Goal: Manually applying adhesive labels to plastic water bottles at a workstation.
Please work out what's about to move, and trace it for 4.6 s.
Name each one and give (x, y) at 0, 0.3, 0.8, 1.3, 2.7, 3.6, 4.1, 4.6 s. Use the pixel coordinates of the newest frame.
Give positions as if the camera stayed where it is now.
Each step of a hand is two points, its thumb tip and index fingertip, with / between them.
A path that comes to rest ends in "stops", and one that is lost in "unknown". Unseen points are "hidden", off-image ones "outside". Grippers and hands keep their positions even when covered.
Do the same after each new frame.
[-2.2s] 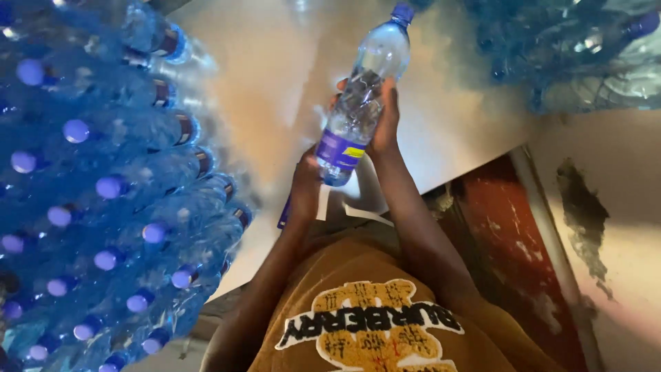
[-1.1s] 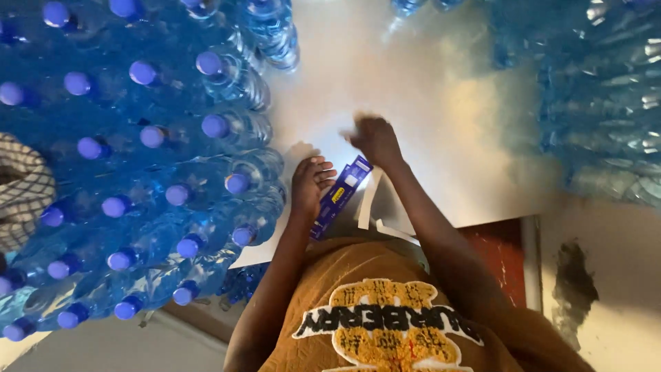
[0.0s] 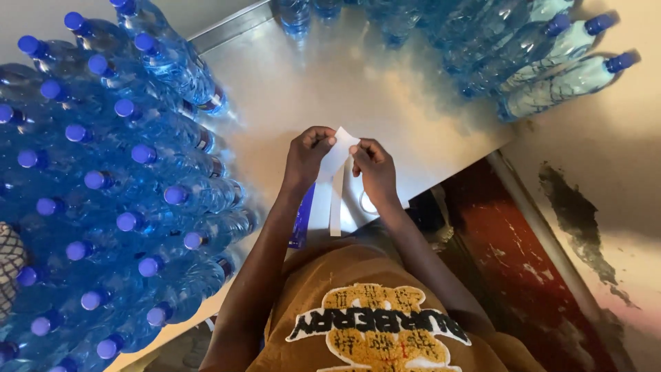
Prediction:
clear blue-capped water bottle: hidden hidden hidden hidden (326, 95) (331, 101) (328, 107) (313, 120)
purple adhesive label: (335, 157) (346, 148) (277, 116) (352, 151) (362, 96) (330, 142) (328, 145) (315, 154)
left hand: (332, 138)/(331, 131) (339, 140)/(345, 141) (252, 98)/(253, 97) (350, 133)/(356, 135) (348, 86)/(320, 96) (315, 128)/(316, 134) (315, 133)/(314, 136) (301, 159)/(307, 160)
right hand: (353, 148)/(350, 152) (353, 148)/(349, 148) (365, 214)/(366, 211) (357, 144)/(355, 136) (390, 95)/(404, 81) (359, 130)/(356, 132) (345, 127)/(344, 129) (328, 138)/(319, 133)

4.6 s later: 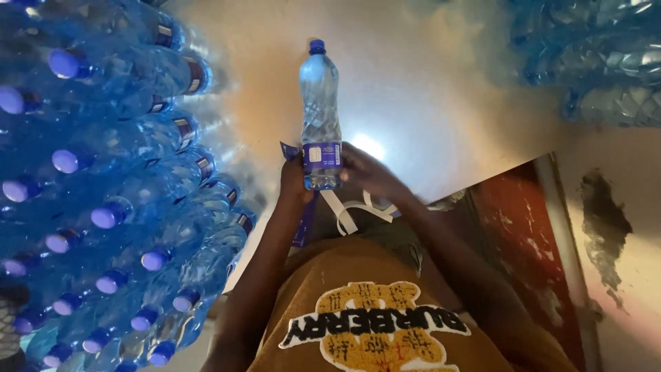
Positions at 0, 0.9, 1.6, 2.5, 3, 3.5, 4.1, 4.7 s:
clear blue-capped water bottle: (320, 116) (325, 133) (161, 138) (172, 121) stops
purple adhesive label: (320, 156) (320, 190) hidden hidden hidden hidden hidden hidden
purple adhesive label: hidden hidden (287, 224) (299, 220) (370, 242) (372, 265) (258, 301) (359, 278)
left hand: (305, 153)/(312, 151) (312, 217)/(292, 172) (195, 159)/(205, 136) (294, 171)/(294, 157) (372, 218)/(368, 213) (360, 233)/(366, 230) (209, 280)/(211, 261) (369, 259)/(364, 243)
right hand: (336, 163)/(327, 138) (370, 89)/(299, 97) (151, 167)/(150, 118) (320, 187)/(315, 178) (388, 212)/(386, 199) (376, 254)/(381, 241) (365, 273)/(366, 263) (367, 263)/(361, 254)

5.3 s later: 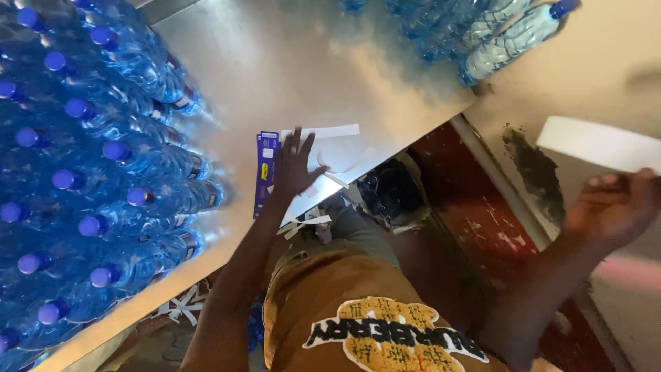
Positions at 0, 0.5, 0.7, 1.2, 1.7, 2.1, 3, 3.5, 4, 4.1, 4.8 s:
clear blue-capped water bottle: hidden hidden hidden outside outside (335, 109) (345, 108) (343, 112) (325, 116) (323, 121) (342, 93)
purple adhesive label: (601, 145) (514, 155) (525, 130) (539, 75) (432, 116) (350, 86) (332, 150) (331, 152) (321, 153) (320, 156) (335, 127)
white backing paper strip: (325, 132) (350, 216) (347, 185) hidden hidden hidden hidden hidden hidden hidden hidden
left hand: (327, 167)/(312, 134) (341, 243)/(338, 240) (333, 194)/(321, 169) (358, 84)/(351, 78) outside (341, 113)/(329, 112) (327, 145)/(319, 152) (328, 138)/(324, 146) (310, 151)/(313, 157) (309, 151)/(314, 154) (314, 100)/(315, 112)
right hand: (643, 171)/(629, 182) (547, 177)/(552, 174) (545, 149)/(551, 143) (555, 129)/(554, 123) (461, 136)/(477, 120) (390, 96)/(391, 89) (362, 133)/(362, 134) (356, 140)/(354, 141) (349, 123)/(342, 123) (332, 137)/(337, 129) (366, 81)/(325, 76)

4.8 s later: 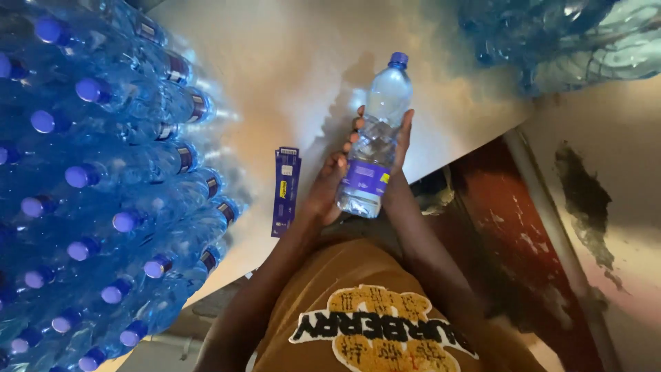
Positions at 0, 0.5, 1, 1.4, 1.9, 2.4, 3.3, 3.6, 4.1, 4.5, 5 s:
clear blue-capped water bottle: (378, 136) (350, 130) (187, 154) (177, 147) stops
purple adhesive label: (367, 179) (335, 181) hidden hidden hidden hidden hidden hidden hidden hidden hidden
purple adhesive label: (284, 190) (284, 190) (284, 190) (284, 190) (274, 204) (315, 171) (263, 208) (281, 220) (366, 231) outside outside
white backing paper strip: hidden hidden hidden hidden hidden hidden (330, 207) (367, 234) hidden hidden hidden
white backing paper strip: hidden hidden hidden hidden hidden hidden hidden hidden (345, 268) (352, 230) hidden
left hand: (346, 158)/(346, 163) (312, 156)/(327, 166) (220, 172)/(230, 160) (215, 178)/(210, 163) (268, 149)/(279, 146) (310, 158)/(310, 151) (233, 200)/(246, 191) (243, 202)/(252, 195) (366, 217)/(367, 209) (371, 216)/(364, 208) (550, 53)/(538, 0)
right hand: (408, 114)/(360, 109) (377, 106)/(333, 109) (187, 173)/(179, 139) (263, 153)/(268, 123) (288, 166)/(279, 165) (339, 167)/(338, 144) (355, 220)/(355, 212) (361, 264)/(361, 250) (389, 230)/(386, 221) outside (634, 316)/(647, 300)

